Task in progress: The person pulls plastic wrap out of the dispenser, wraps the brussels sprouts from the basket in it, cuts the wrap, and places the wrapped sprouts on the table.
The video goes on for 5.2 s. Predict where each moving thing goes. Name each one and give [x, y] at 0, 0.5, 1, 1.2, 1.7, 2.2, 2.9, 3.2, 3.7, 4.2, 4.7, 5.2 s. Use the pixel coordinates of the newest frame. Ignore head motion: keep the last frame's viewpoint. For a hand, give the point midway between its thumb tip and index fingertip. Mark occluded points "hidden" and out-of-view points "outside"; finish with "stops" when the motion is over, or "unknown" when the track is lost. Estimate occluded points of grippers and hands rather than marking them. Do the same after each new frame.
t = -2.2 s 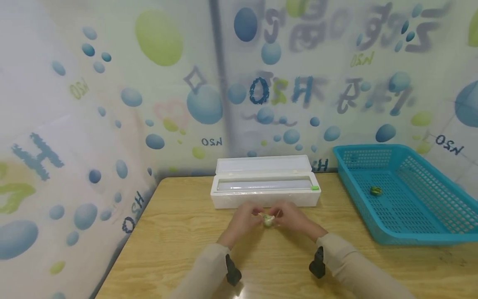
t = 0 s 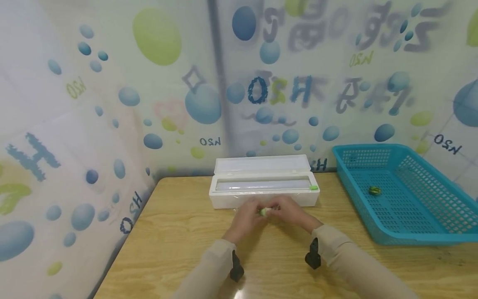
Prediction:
sheet of clear plastic wrap: [267, 208] [269, 207] [270, 209] [270, 209] [272, 214] [276, 217] [303, 213] stops
left hand: [261, 213] [260, 211] [259, 214] [259, 214] [258, 214] [259, 214] [277, 197] [289, 193] [304, 190] [308, 189] [308, 189] [304, 189]
right hand: [261, 212] [268, 209] [272, 211] [277, 210] [288, 206] [302, 196] [304, 188] stops

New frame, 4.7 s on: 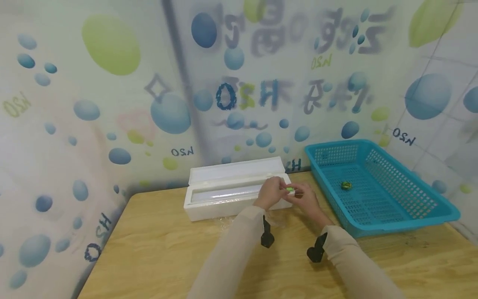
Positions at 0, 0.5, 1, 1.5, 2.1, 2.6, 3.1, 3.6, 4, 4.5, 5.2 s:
green slide cutter tab: [290, 189] [286, 190] [286, 190] [281, 190] [272, 192] [270, 192] [267, 193] [252, 194] [243, 195] [244, 195] [219, 199]
left hand: [283, 190] [280, 191] [278, 191] [275, 191] [266, 193] [264, 193] [261, 193] [247, 195] [237, 196] [239, 198] [213, 200]

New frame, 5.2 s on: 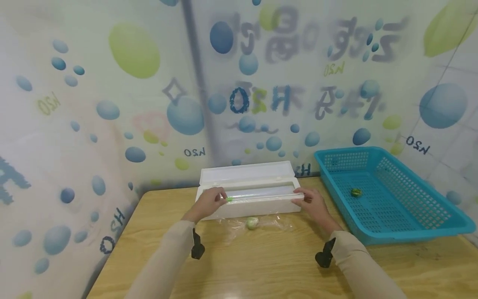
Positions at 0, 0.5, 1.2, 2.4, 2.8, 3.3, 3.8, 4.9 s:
green slide cutter tab: [229, 199] [222, 200] [204, 202] hidden hidden [198, 201] stops
left hand: [223, 200] [213, 201] [197, 202] [207, 206] [207, 210] [208, 224] [212, 233] [212, 234]
right hand: [289, 196] [289, 195] [289, 195] [288, 197] [291, 200] [294, 207] [293, 217] [289, 223]

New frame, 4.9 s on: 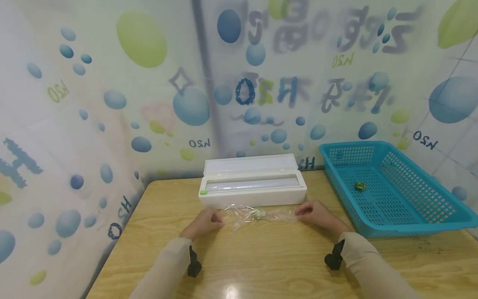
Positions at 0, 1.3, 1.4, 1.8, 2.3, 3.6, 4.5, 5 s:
pale green brussels sprout: [258, 214] [259, 213] [259, 213] [266, 221] [271, 239] [270, 239] [272, 244] [273, 244]
sheet of clear plastic wrap: [258, 215] [254, 214] [255, 215] [272, 233] [275, 258] [274, 244] [272, 232] [275, 231]
left hand: [217, 224] [248, 215] [250, 215] [260, 220] [266, 235] stops
right hand: [293, 215] [259, 210] [259, 211] [266, 220] [272, 240] [269, 248] [265, 231] [266, 224]

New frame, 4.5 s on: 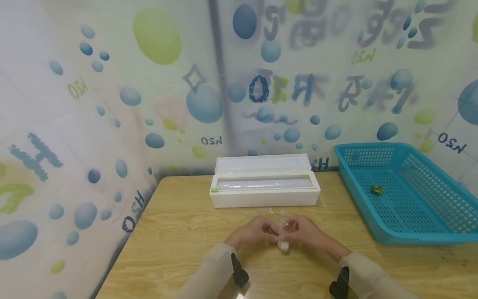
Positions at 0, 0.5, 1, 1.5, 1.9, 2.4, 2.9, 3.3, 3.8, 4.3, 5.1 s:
pale green brussels sprout: [283, 245] [284, 245] [283, 245] [284, 245] [284, 245] [283, 241] [283, 237] [283, 235] [281, 232] [279, 230] [278, 237]
left hand: [275, 239] [275, 238] [273, 235] [275, 234] [275, 237] [281, 240] [282, 236] [278, 232] [279, 229] [276, 227] [272, 227]

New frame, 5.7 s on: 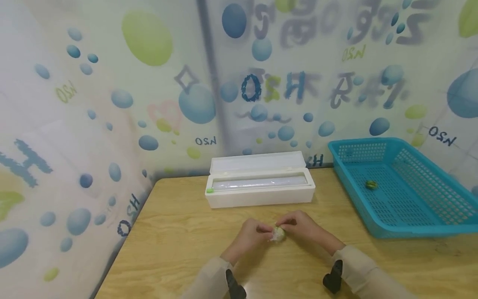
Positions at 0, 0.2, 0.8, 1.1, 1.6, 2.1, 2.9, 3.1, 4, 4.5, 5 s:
pale green brussels sprout: [278, 233] [277, 233] [276, 231] [275, 230] [275, 229] [272, 229] [273, 230] [272, 231] [202, 225] [184, 231] [183, 232]
sheet of clear plastic wrap: [276, 235] [276, 234] [275, 232] [275, 231] [274, 230] [272, 230] [273, 232] [272, 232] [202, 225] [184, 232] [183, 233]
left hand: [270, 235] [269, 233] [269, 228] [272, 230] [268, 229] [264, 227] [264, 231] [263, 230] [193, 223] [175, 230] [175, 231]
right hand: [275, 225] [274, 227] [272, 231] [272, 231] [271, 232] [272, 227] [272, 227] [272, 227] [202, 222] [184, 229] [183, 228]

